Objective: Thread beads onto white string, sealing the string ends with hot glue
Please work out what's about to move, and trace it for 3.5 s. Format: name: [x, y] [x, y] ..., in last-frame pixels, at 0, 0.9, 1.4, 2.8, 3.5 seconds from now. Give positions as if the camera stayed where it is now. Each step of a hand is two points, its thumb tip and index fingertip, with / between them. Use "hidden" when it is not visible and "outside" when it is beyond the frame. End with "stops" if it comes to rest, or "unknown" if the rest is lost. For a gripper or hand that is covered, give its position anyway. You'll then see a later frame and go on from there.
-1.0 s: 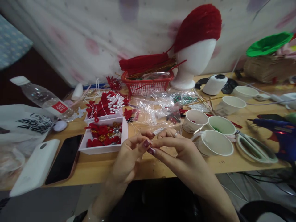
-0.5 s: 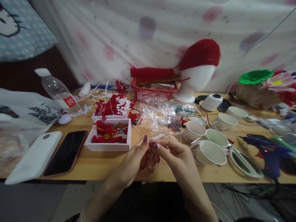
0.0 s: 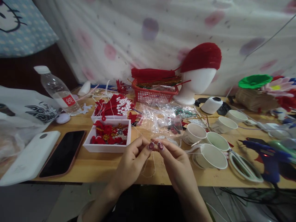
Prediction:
thin white string: [154, 154] [158, 149] [158, 151] [144, 150] [108, 143]
left hand: [154, 143]/[152, 153] [158, 144]/[159, 152] [155, 146]/[155, 154] [139, 140]/[137, 148] [94, 141]/[90, 143]
right hand: [158, 145]/[155, 142] [163, 142]/[163, 147] [171, 138]/[165, 158] [188, 132]/[191, 149] [197, 132]/[200, 150]

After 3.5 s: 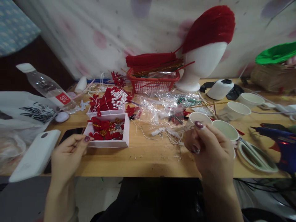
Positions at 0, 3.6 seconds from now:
thin white string: [98, 141] [135, 149]
blue hot glue gun: [282, 141] [170, 163]
left hand: [89, 138]/[87, 140] [130, 149]/[134, 149]
right hand: [198, 122]/[201, 143] [173, 166]/[171, 157]

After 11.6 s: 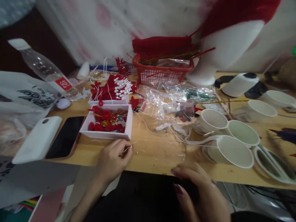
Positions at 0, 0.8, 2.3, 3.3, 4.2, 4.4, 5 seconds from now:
left hand: [129, 145]/[131, 149] [128, 145]/[131, 151] [128, 146]/[129, 152] [128, 146]/[128, 153] [125, 149]/[129, 149] [124, 148]/[128, 149] [121, 148]/[124, 150]

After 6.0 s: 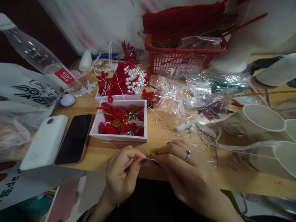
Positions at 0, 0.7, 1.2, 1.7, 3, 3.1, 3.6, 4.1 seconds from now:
thin white string: [148, 157] [220, 172] hidden hidden hidden hidden hidden hidden
left hand: [137, 155]/[142, 159] [209, 177]/[201, 175] unknown
right hand: [165, 158]/[155, 164] [240, 186]/[212, 167] unknown

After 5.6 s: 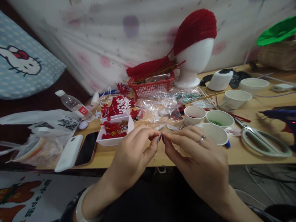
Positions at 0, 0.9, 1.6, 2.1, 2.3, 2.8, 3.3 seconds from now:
thin white string: [161, 134] [156, 136] [148, 141] [147, 131] [140, 125] [150, 128] [158, 138]
left hand: [157, 137]/[160, 137] [150, 138]/[154, 139] [144, 132]/[142, 143] [146, 123]/[146, 128] [122, 111]/[126, 115] [140, 117]/[140, 121] [158, 136]/[159, 138]
right hand: [167, 136]/[162, 136] [164, 136]/[159, 136] [164, 137]/[159, 137] [155, 138]/[150, 138] [160, 134]/[155, 136] [192, 130]/[186, 123] [159, 143]/[154, 141]

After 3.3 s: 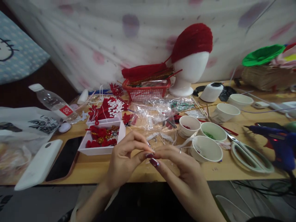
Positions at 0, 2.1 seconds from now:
left hand: [154, 152]/[155, 154] [159, 170]/[165, 166]

